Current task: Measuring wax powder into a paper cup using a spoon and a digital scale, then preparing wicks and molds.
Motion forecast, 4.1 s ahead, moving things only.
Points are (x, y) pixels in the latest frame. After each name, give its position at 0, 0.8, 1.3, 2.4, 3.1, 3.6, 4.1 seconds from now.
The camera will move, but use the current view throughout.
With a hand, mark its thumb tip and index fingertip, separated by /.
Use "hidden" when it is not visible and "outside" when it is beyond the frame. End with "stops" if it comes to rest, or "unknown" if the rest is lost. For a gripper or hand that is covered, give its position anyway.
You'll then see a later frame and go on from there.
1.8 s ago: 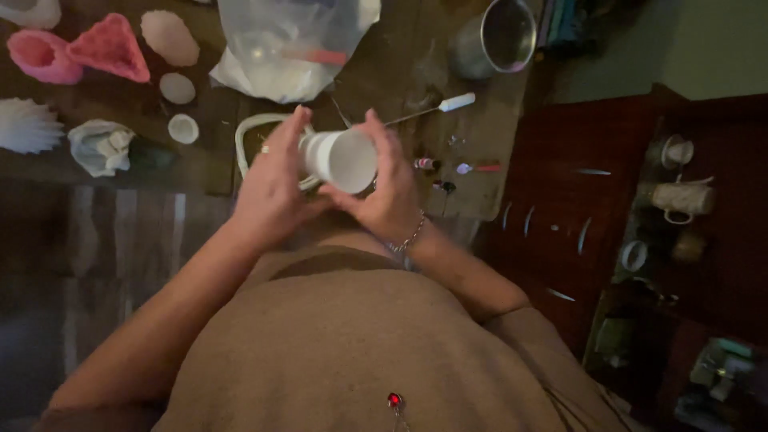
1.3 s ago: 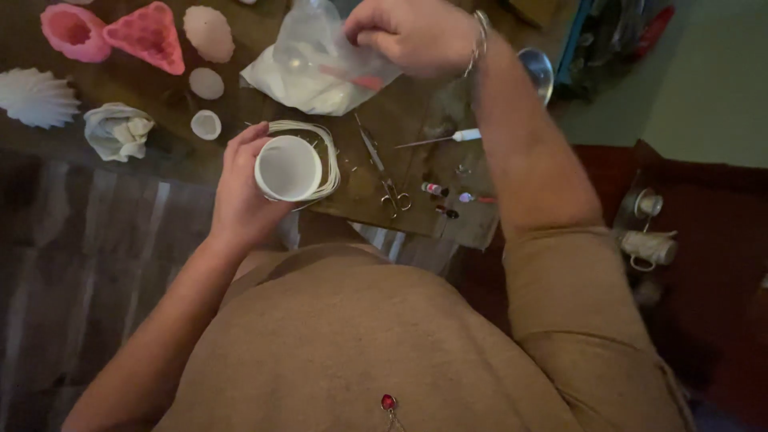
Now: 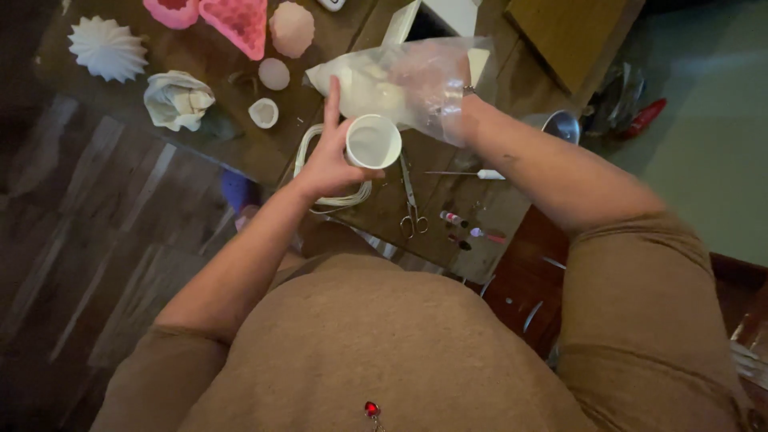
white paper cup: (372, 142) (365, 149) (382, 159) (432, 167) (451, 165) (457, 170) (412, 185)
metal spoon with red handle: hidden (404, 89) (441, 96) (475, 102) (521, 160) (496, 191) (527, 129)
clear plastic bag of wax powder: (384, 84) (383, 91) (400, 88) (411, 89) stops
left hand: (379, 174)/(381, 126) (369, 181)/(366, 131) (389, 194)/(373, 142) (428, 197)/(428, 146) (446, 197)/(445, 142) (448, 198)/(451, 149) (401, 203)/(410, 160)
right hand: (395, 76)/(395, 68) (403, 97)/(410, 93) (451, 105)/(451, 97) (490, 110)/(492, 110) (539, 170)/(537, 168) (511, 205)/(518, 199) (543, 144)/(556, 132)

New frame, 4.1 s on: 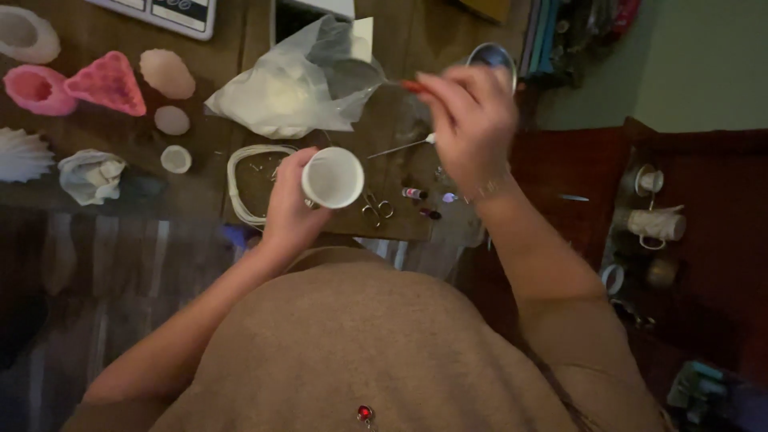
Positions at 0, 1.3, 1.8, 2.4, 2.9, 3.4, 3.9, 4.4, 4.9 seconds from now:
white paper cup: (332, 178) (290, 156) (275, 156) (332, 163) (357, 154) (381, 155) (374, 159) (285, 179) (290, 156)
metal spoon with red handle: (401, 84) (300, 93) (314, 85) (363, 84) (408, 88) (435, 154) (447, 155) (321, 67) (297, 84)
left hand: (331, 198)/(317, 155) (303, 170)/(288, 130) (297, 172)/(277, 138) (332, 187)/(314, 146) (363, 177)/(342, 139) (379, 177)/(365, 136) (371, 183)/(356, 139) (307, 191)/(278, 152) (313, 169)/(295, 129)
right hand: (421, 93)/(425, 78) (294, 101)/(301, 102) (327, 89)/(315, 82) (383, 85)/(380, 77) (430, 93)/(426, 84) (455, 159)/(447, 154) (457, 159)/(465, 153) (317, 71)/(316, 66) (301, 94)/(291, 87)

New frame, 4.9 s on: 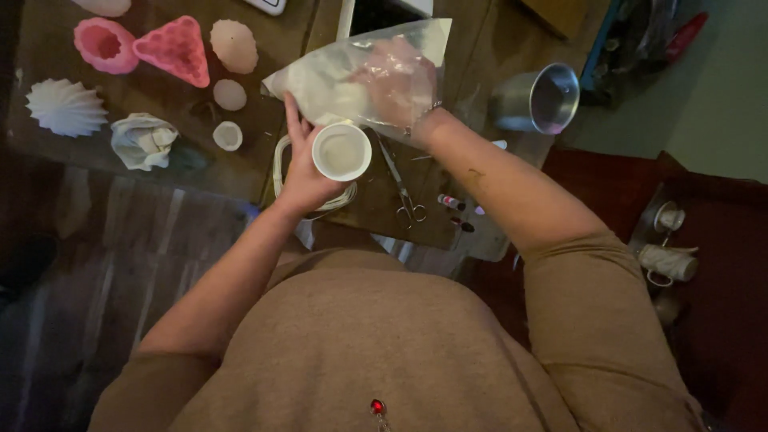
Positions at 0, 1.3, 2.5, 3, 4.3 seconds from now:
metal spoon with red handle: (358, 77) (359, 85) (382, 86) (410, 90) (405, 98)
clear plastic bag of wax powder: (358, 82) (353, 82) (357, 85) (365, 89) (383, 97)
left hand: (360, 167)/(351, 125) (359, 170)/(347, 123) (356, 169)/(340, 120) (349, 174)/(340, 133) (351, 183)/(341, 144)
right hand: (360, 88)/(351, 79) (364, 87)/(362, 83) (395, 91)/(390, 84) (423, 91)/(421, 82) (416, 103)/(415, 95)

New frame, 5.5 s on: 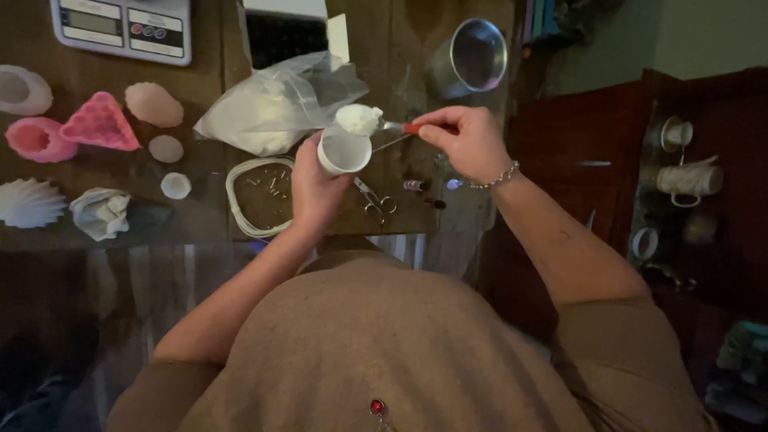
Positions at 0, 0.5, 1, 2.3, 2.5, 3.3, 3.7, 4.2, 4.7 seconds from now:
white paper cup: (343, 150) (350, 156) (351, 163) (122, 314) (66, 308) outside outside outside outside
metal spoon with red handle: (403, 127) (399, 154) (388, 167) (299, 92) stops
left hand: (354, 167)/(328, 132) (356, 173)/(335, 139) (356, 181)/(336, 143) (183, 292)/(121, 275) (135, 284)/(62, 263) outside outside (33, 85)/outside outside
right hand: (423, 132)/(418, 125) (422, 158)/(417, 150) (410, 182)/(406, 171) (321, 61)/(319, 50) (171, 93)/(128, 69) (159, 42)/(130, 25) (144, 31)/(130, 19) (224, 185)/(189, 153) (310, 255)/(292, 228)

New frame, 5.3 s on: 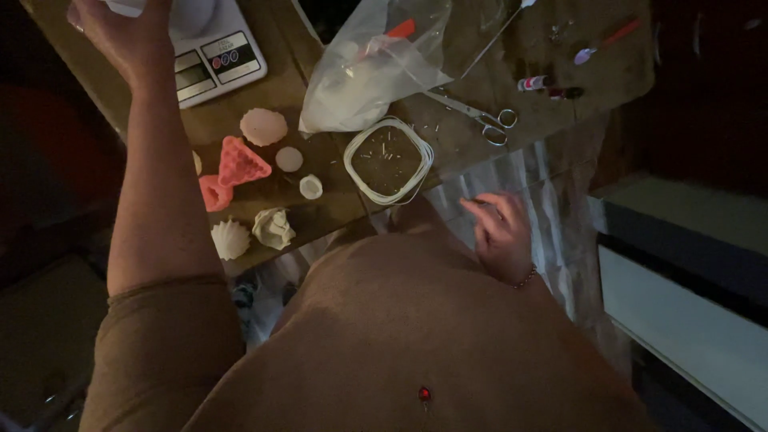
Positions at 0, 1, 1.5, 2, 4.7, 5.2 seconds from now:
left hand: outside (165, 19)/outside (161, 31)/outside (160, 25)/outside unknown
right hand: (484, 218)/(464, 200) (485, 213)/(466, 196) (483, 211)/(464, 197) (484, 210)/(463, 195) (466, 202)/(449, 188) (472, 211)/(453, 195)

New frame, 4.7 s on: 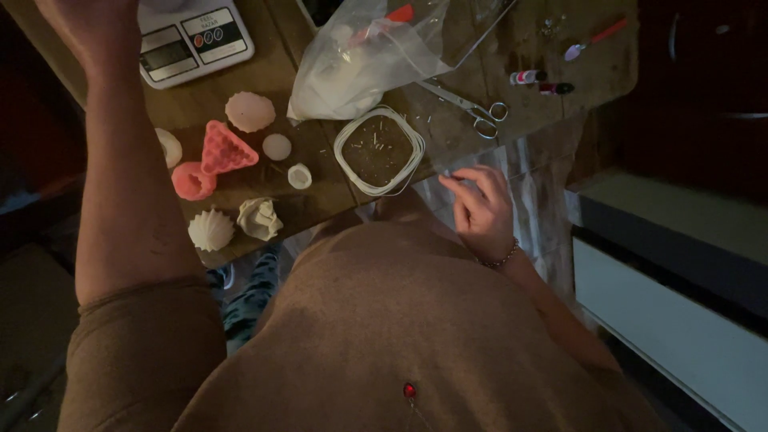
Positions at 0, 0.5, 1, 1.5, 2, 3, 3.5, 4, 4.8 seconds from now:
right hand: (461, 194)/(444, 179) (466, 203)/(448, 187) (494, 178)/(478, 162) (633, 96)/(627, 89) (640, 91)/(634, 78) (641, 67)/(630, 62) (626, 70)/(619, 63) (626, 89)/(613, 81) (640, 114)/(625, 111)

